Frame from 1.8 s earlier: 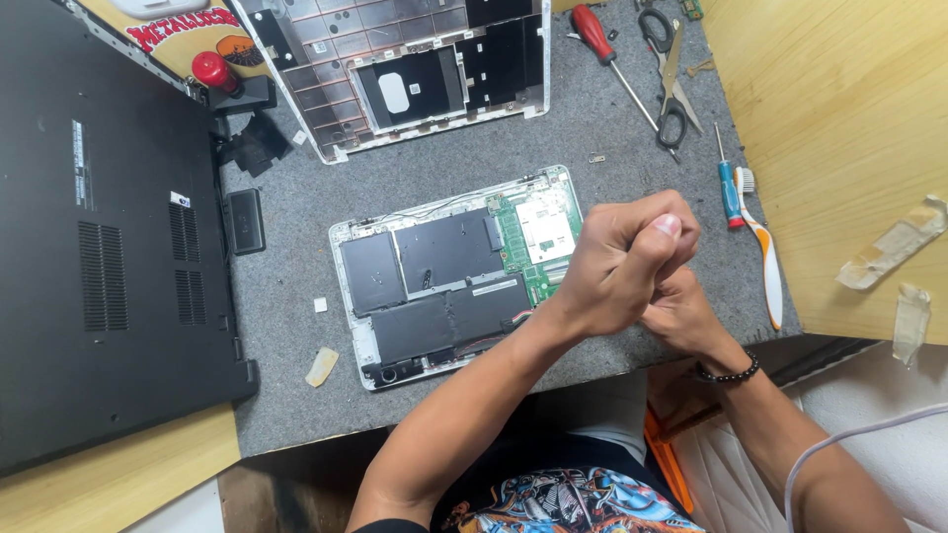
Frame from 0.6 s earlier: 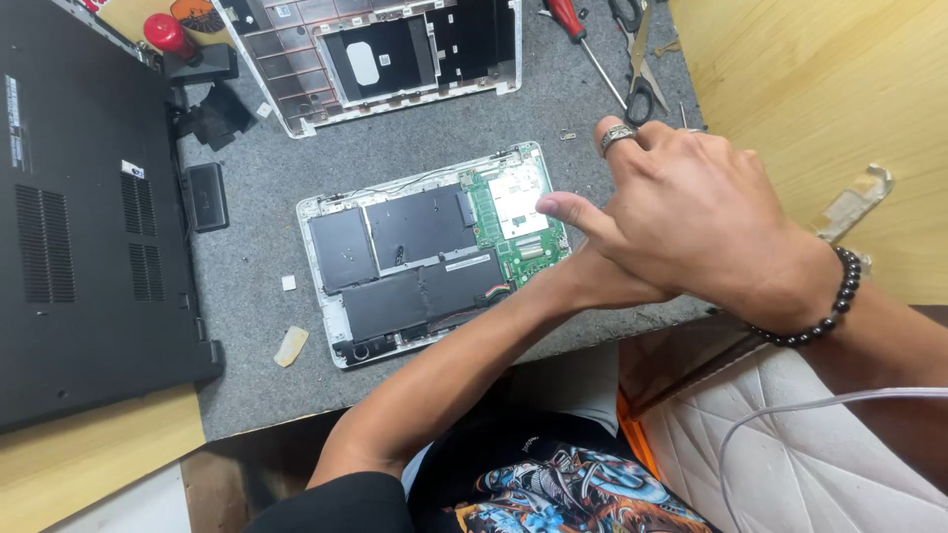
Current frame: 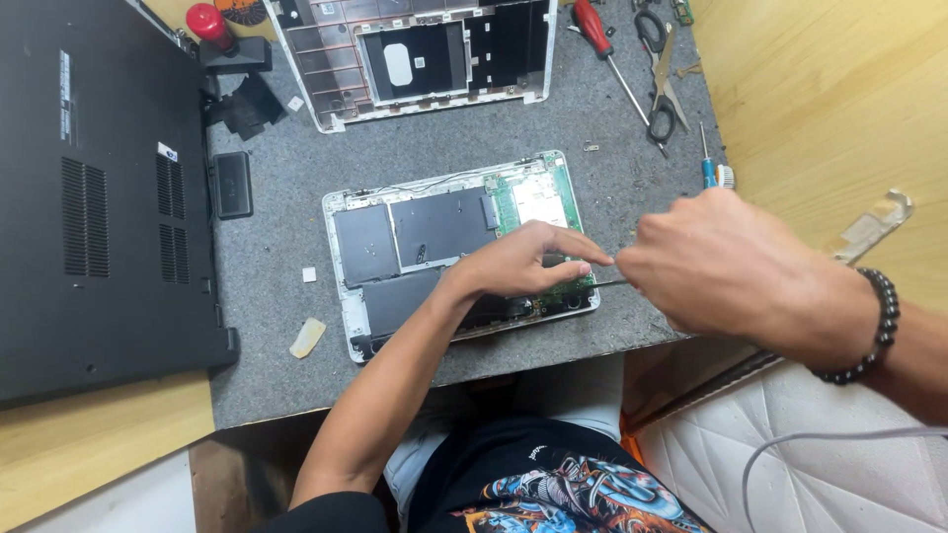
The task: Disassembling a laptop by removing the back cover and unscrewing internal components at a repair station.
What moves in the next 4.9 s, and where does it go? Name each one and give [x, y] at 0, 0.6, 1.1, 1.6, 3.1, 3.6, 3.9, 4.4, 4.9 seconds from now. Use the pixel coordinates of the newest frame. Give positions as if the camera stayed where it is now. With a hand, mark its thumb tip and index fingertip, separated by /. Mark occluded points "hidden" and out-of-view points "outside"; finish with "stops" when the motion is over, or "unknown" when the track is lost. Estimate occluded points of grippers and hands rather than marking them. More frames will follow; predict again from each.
red and black handled screwdriver: [622, 281] [634, 279] [630, 282] [622, 298] [646, 276] [608, 302] [637, 293] [620, 235] [676, 333]
left hand: [591, 271]/[613, 267] [620, 283]/[648, 275] [563, 259]/[555, 176] [561, 258]/[556, 179] [572, 285]/[557, 174] stops
right hand: [662, 268]/[676, 281] [635, 276]/[700, 267] [686, 287]/[696, 298] [633, 275]/[698, 283] [677, 265]/[693, 275] [650, 320]/[681, 320] [699, 301]/[734, 300] [686, 234]/[660, 222] [718, 361]/[682, 312]

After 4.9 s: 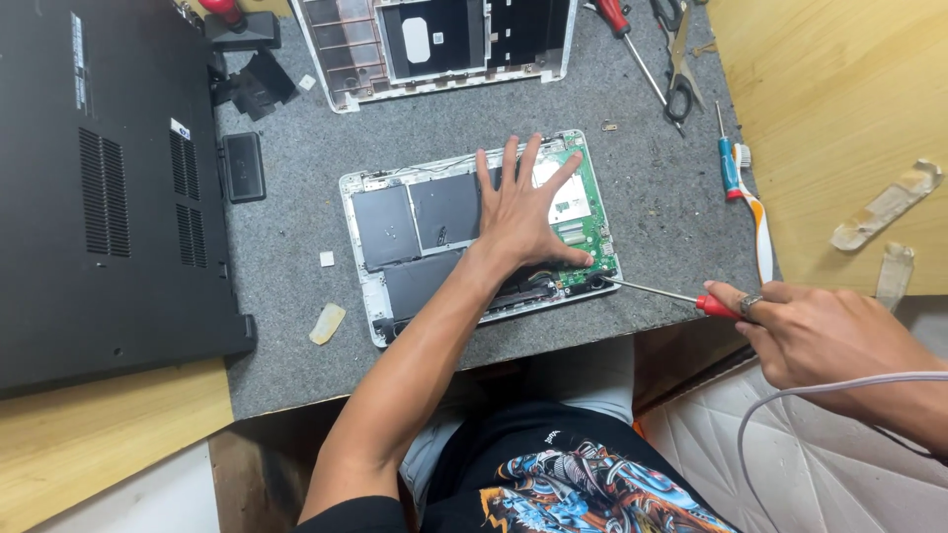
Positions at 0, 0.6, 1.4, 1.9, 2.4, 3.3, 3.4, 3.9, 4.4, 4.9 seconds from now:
red and black handled screwdriver: [709, 305] [718, 287] [713, 289] [704, 307] [675, 197] stops
black-handled scissors: [677, 59] [677, 59] [677, 59] [677, 59] [677, 59] [673, 239] [683, 276] [628, 310] [659, 324] [679, 310]
left hand: [593, 269]/[579, 155] [591, 267]/[578, 152] [586, 267]/[576, 151] [586, 268]/[575, 153] [586, 263]/[575, 157] [620, 241]/[650, 244] [652, 305]/[678, 298] [648, 357]/[643, 331] [642, 357]/[640, 312] [622, 348]/[621, 287]
right hand: [746, 334]/[706, 288] [749, 312]/[709, 278] [730, 334]/[717, 278] [730, 336]/[704, 289] [675, 224]/[691, 192] [704, 290]/[704, 228] [719, 307]/[716, 252] [662, 339]/[655, 286] [680, 375]/[668, 308] [703, 353]/[680, 304]

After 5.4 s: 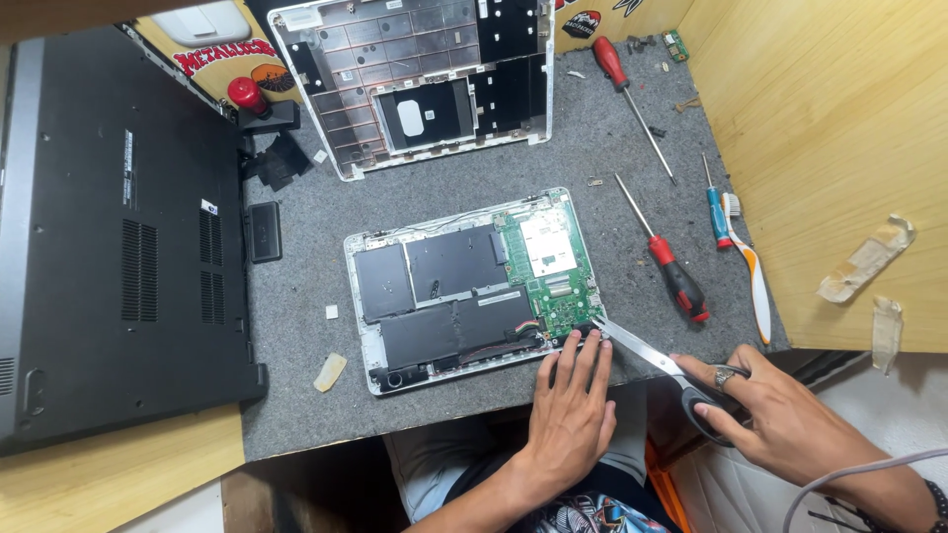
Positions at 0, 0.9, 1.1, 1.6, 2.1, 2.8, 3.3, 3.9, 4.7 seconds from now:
black-handled scissors: [667, 364] [671, 356] [672, 358] [664, 360] [682, 358] [654, 361] [658, 350] [657, 352] [651, 383]
left hand: [611, 404]/[609, 343] [609, 411]/[608, 350] [606, 411]/[608, 351] [604, 413]/[608, 351] [607, 413]/[609, 352] [564, 357]/[581, 328] [561, 366]/[581, 339] [554, 374]/[581, 349] [562, 373]/[580, 352]
right hand: [701, 411]/[675, 354] [713, 401]/[668, 341] [706, 416]/[668, 349] [695, 414]/[673, 363] [692, 411]/[686, 384] [684, 405]/[644, 342] [703, 375]/[651, 339] [690, 374]/[642, 341] [664, 416]/[640, 362]

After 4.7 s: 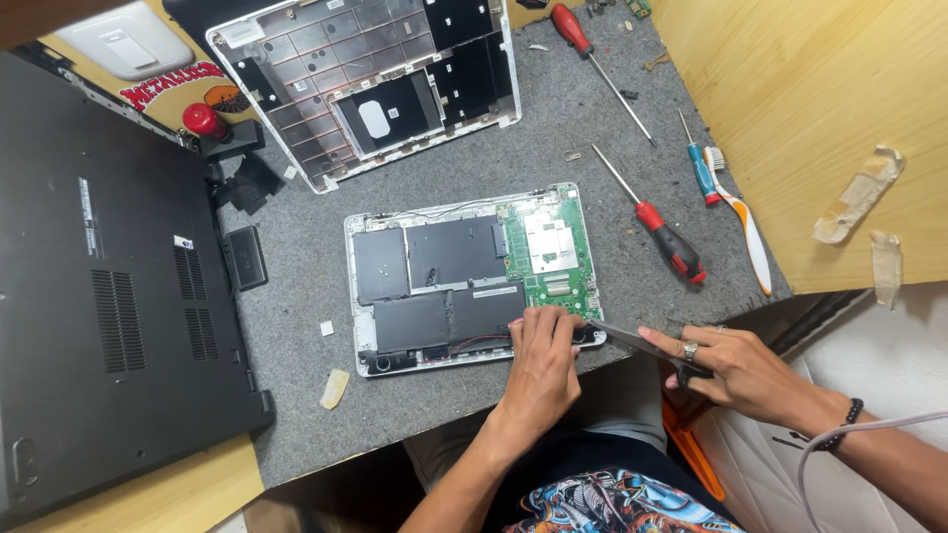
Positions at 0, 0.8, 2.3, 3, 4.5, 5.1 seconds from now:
red and black handled screwdriver: [649, 215] [649, 215] [649, 215] [649, 215] [544, 205] [510, 194]
black-handled scissors: [655, 349] [657, 353] [669, 329] [660, 256] [649, 242] [649, 242]
left hand: [565, 352]/[580, 329] [566, 352]/[581, 329] [573, 334]/[583, 330] [583, 304]/[583, 310] [472, 238]/[451, 209] [461, 221]/[435, 210]
right hand: [673, 380]/[642, 330] [679, 397]/[641, 333] [687, 368]/[656, 311] [666, 293]/[669, 236] [572, 202]/[547, 150] [493, 212]/[496, 154]

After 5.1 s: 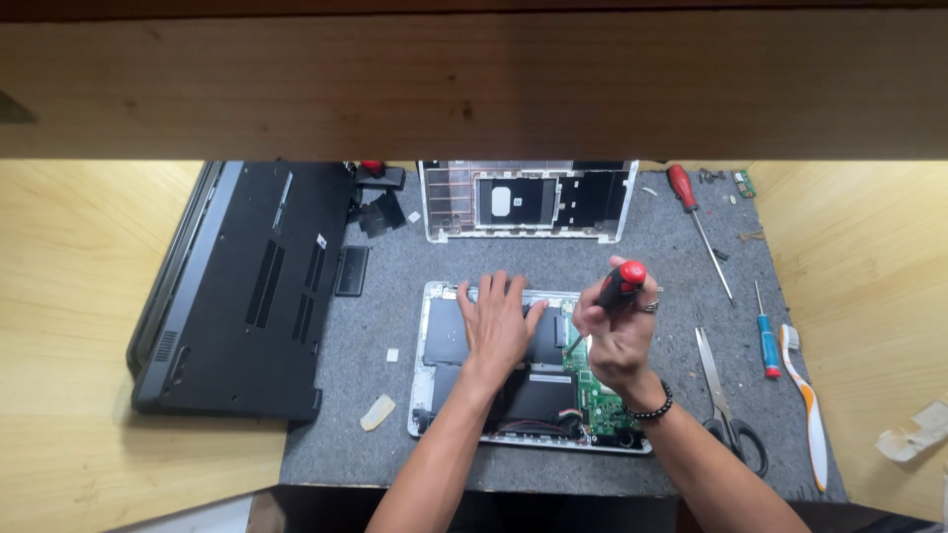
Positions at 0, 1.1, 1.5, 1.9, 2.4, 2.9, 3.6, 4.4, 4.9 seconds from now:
red and black handled screwdriver: [607, 299] [601, 281] [600, 274] [600, 280] [590, 280] [590, 272] [593, 280] [586, 269] [583, 275]
left hand: [544, 305]/[524, 289] [551, 286]/[518, 270] [540, 286]/[517, 272] [539, 290]/[525, 272] [539, 291]/[525, 275] [598, 277]/[645, 250] [604, 286]/[632, 277] [603, 274]/[634, 255] [599, 274]/[633, 253]
right hand: [593, 309]/[610, 263] [605, 291]/[576, 271] [603, 285]/[571, 272] [610, 285]/[571, 277] [598, 288]/[566, 278] [581, 288]/[557, 296] [599, 307]/[589, 260] [577, 294]/[567, 276] [589, 290]/[570, 287]

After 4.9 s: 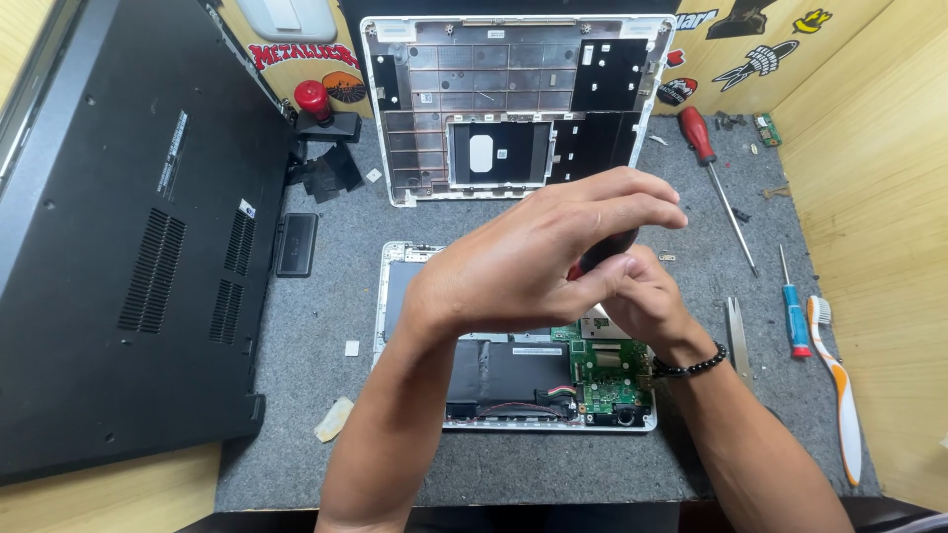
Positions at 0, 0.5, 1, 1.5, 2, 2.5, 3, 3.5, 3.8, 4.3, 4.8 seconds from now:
red and black handled screwdriver: [598, 255] [600, 262] [598, 263] [620, 241] [622, 242] [622, 242] [622, 242] [614, 245] [614, 244] [617, 247] [598, 285]
left hand: [632, 258]/[685, 227] [626, 269]/[685, 225] [626, 284]/[679, 223] [616, 242]/[669, 223] [619, 251]/[667, 226] [630, 251]/[670, 225] [631, 253]/[667, 224] [652, 277]/[674, 228] [643, 283]/[676, 230] [644, 292]/[639, 235] [620, 296]/[678, 256]
right hand: [602, 273]/[575, 267] [611, 273]/[584, 254] [612, 278]/[587, 274] [587, 294]/[582, 270] [591, 288]/[590, 282] [593, 288]/[591, 281] [594, 288]/[592, 281] [587, 292]/[595, 291] [589, 301]/[587, 280] [599, 294]/[586, 267] [614, 304]/[586, 303]

